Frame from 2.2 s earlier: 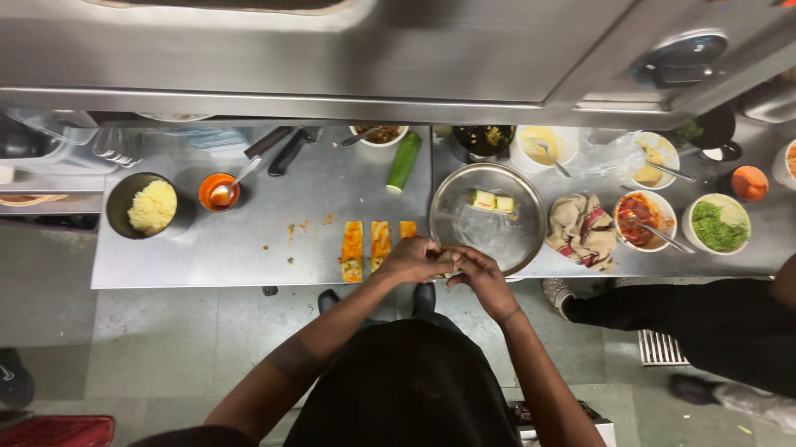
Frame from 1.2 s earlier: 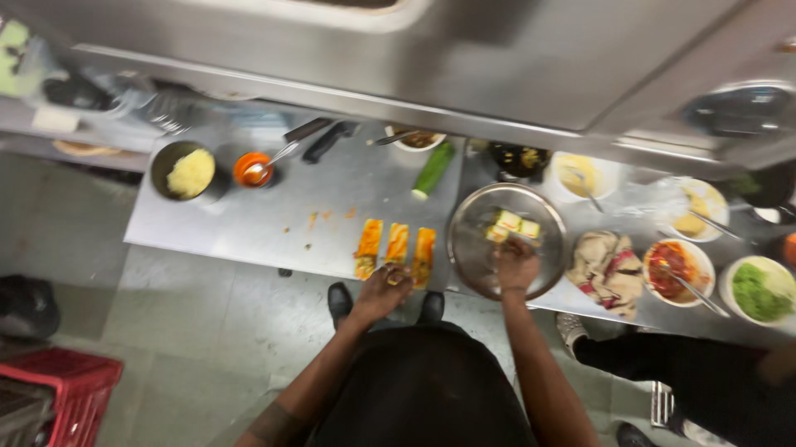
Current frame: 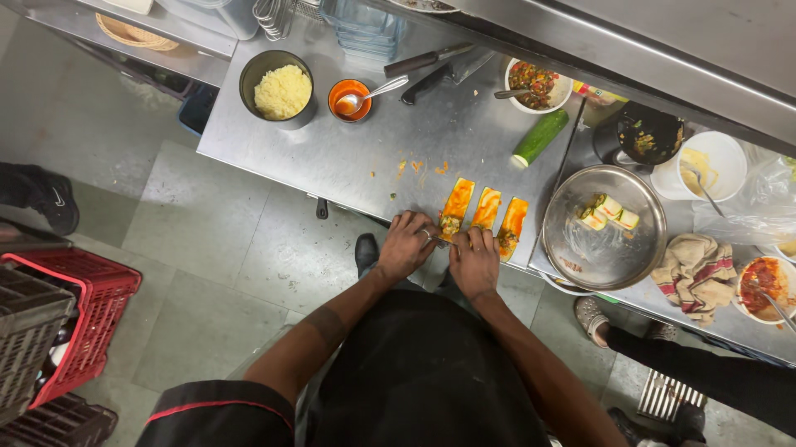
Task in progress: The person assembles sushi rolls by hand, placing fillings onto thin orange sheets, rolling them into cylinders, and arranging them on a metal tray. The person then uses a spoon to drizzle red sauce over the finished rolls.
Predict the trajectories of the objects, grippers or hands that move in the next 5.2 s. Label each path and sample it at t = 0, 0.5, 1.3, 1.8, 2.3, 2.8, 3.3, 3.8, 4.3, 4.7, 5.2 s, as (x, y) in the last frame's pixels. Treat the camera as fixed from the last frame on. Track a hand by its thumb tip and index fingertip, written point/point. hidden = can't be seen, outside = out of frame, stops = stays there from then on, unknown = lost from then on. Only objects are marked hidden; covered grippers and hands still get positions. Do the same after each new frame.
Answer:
left hand: (433, 243)/(437, 232) (434, 243)/(436, 235) (435, 240)/(432, 236) (449, 204)/(449, 200) (450, 193)/(451, 191) (449, 193)/(447, 195) (445, 207)/(446, 187) (441, 214)/(446, 199) (446, 214)/(445, 205) stops
right hand: (453, 246)/(454, 238) (453, 241)/(455, 244) (450, 244)/(453, 243) (465, 208)/(468, 206) (466, 200)/(470, 193) (452, 219)/(455, 198) (455, 220)/(455, 198) (455, 216)/(454, 203) stops

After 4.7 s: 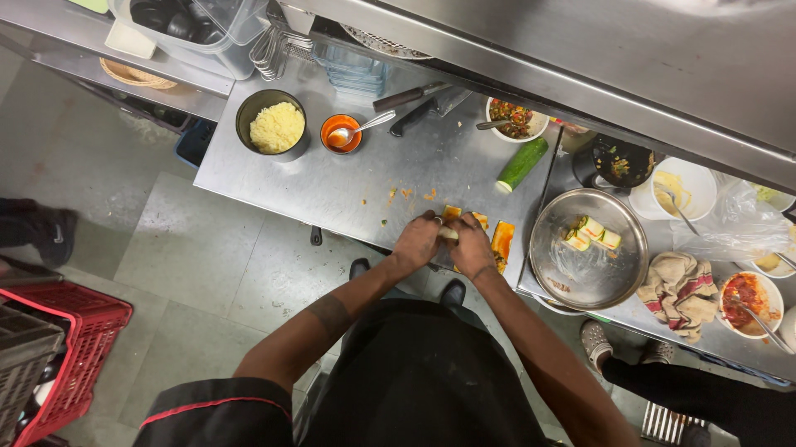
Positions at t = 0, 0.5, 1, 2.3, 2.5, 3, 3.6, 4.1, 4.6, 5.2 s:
zucchini strip with orange sauce and filling: (449, 230) (449, 230) (448, 229) (453, 226) (451, 226) (453, 226) (454, 220) (458, 213) (458, 205) (487, 222)
left hand: (438, 236)/(441, 225) (440, 239)/(438, 228) (442, 235)/(441, 224) (437, 238)/(447, 208) (439, 240)/(442, 223) (445, 234)/(443, 221) (445, 229)/(448, 213) (448, 227)/(451, 200) (457, 217)/(454, 206) (481, 217)/(485, 225)
right hand: (447, 239)/(446, 227) (449, 239)/(447, 225) (449, 238)/(448, 224) (455, 242)/(455, 224) (457, 240)/(452, 223) (456, 245)/(454, 219) (457, 232)/(456, 216) (461, 224)/(460, 207) (474, 193)/(464, 200) (478, 239)/(484, 202)

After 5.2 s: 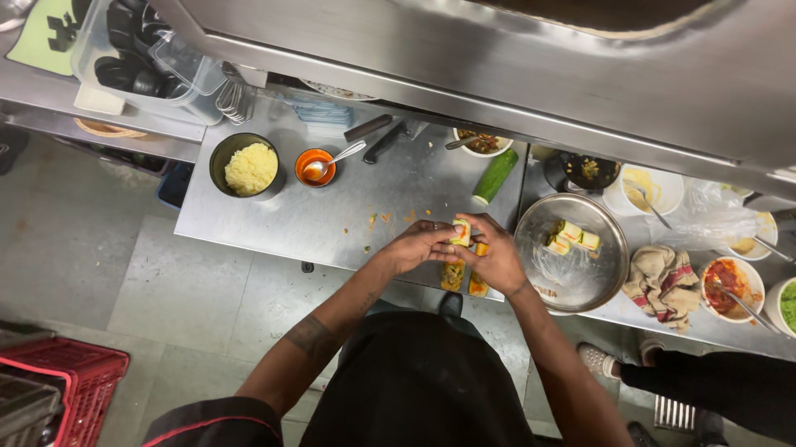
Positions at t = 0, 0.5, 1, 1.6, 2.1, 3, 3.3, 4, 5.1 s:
zucchini strip with orange sauce and filling: (460, 232) (500, 267) (552, 300) (563, 257) (568, 256) stops
zucchini strip with orange sauce and filling: (453, 271) (453, 271) (453, 271) (453, 271) (453, 271) (453, 271) (453, 271) (441, 260) (445, 254)
left hand: (456, 228)/(462, 234) (503, 265)/(498, 272) (562, 299)/(540, 274) (511, 308)/(497, 292) (541, 263)/(530, 228) (422, 302)/(418, 286) (423, 296)/(426, 275) (424, 292)/(425, 280) (435, 276)/(436, 267)
right hand: (453, 250)/(456, 213) (496, 282)/(504, 252) (570, 301)/(559, 283) (573, 259)/(576, 258) (579, 263)/(580, 256) (460, 301)/(461, 290) (450, 296)/(451, 284) (440, 300)/(442, 290) (451, 271)/(452, 265)

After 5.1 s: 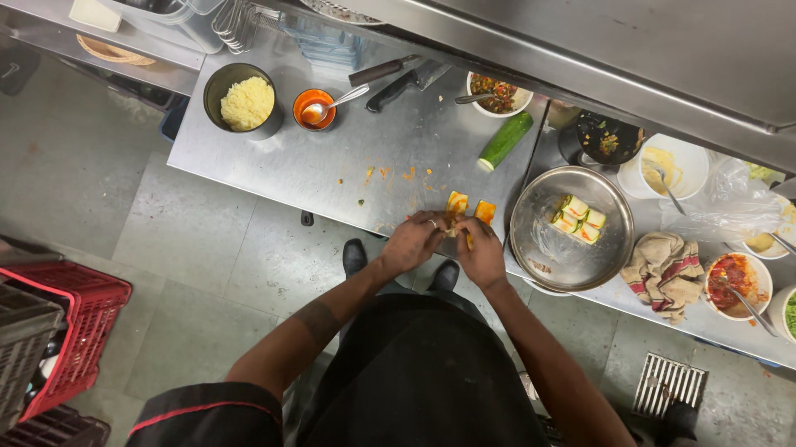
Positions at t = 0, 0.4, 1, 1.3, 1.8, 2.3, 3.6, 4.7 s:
zucchini strip with orange sauce and filling: (454, 216) (454, 214) (455, 215) (453, 215) (451, 215) (452, 215) (453, 216) (464, 196)
left hand: (442, 237)/(444, 227) (446, 224)/(448, 218) (449, 212)/(446, 208) (447, 204)/(442, 204) (448, 206)/(439, 202) (447, 224)/(441, 212) (447, 219)/(453, 201) (455, 199)/(459, 179)
right hand: (458, 233)/(460, 227) (459, 224)/(461, 217) (463, 219)/(460, 205) (450, 234)/(455, 206) (451, 230)/(453, 213) (453, 228)/(452, 214) (457, 224)/(460, 208) (463, 202)/(463, 188)

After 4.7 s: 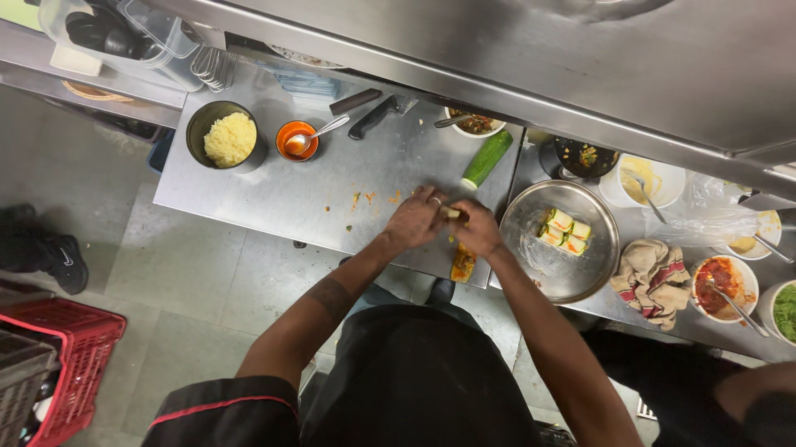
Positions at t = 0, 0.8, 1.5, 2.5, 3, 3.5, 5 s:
zucchini strip with orange sauce and filling: (451, 212) (474, 219) (532, 275) (557, 248) (543, 264) stops
zucchini strip with orange sauce and filling: (464, 258) (464, 258) (464, 258) (464, 258) (464, 258) (454, 250) (467, 236)
left hand: (441, 219)/(443, 199) (466, 216)/(474, 222) (537, 289)/(522, 278) (558, 247)/(545, 240) (451, 277)/(455, 268) (436, 288)/(437, 277) (466, 264)/(457, 241)
right hand: (449, 221)/(448, 207) (459, 242)/(476, 196) (548, 282)/(537, 268) (565, 271)/(563, 257) (511, 300)/(513, 287) (452, 290)/(454, 284) (463, 250)/(445, 240)

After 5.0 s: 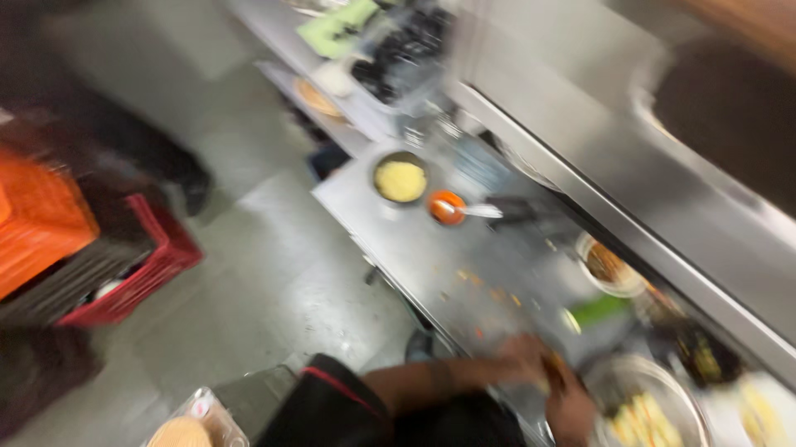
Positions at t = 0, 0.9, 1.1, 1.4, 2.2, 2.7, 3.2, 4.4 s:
zucchini strip with orange sauce and filling: (552, 366) (541, 375) (539, 380) (539, 382) (542, 378) (544, 381) (550, 380) (562, 358)
left hand: (540, 388)/(542, 363) (539, 377)/(547, 365) (531, 389)/(541, 373) (530, 388)/(539, 372) (537, 384)/(552, 362) (542, 383)/(546, 369) (545, 381)/(559, 368) (577, 372)/(582, 356)
right hand: (552, 372)/(542, 352) (534, 390)/(551, 380) (538, 393)/(551, 385) (543, 397)/(557, 383) (547, 393)/(559, 382) (552, 395)/(562, 383) (554, 396)/(572, 376) (586, 359)/(578, 363)

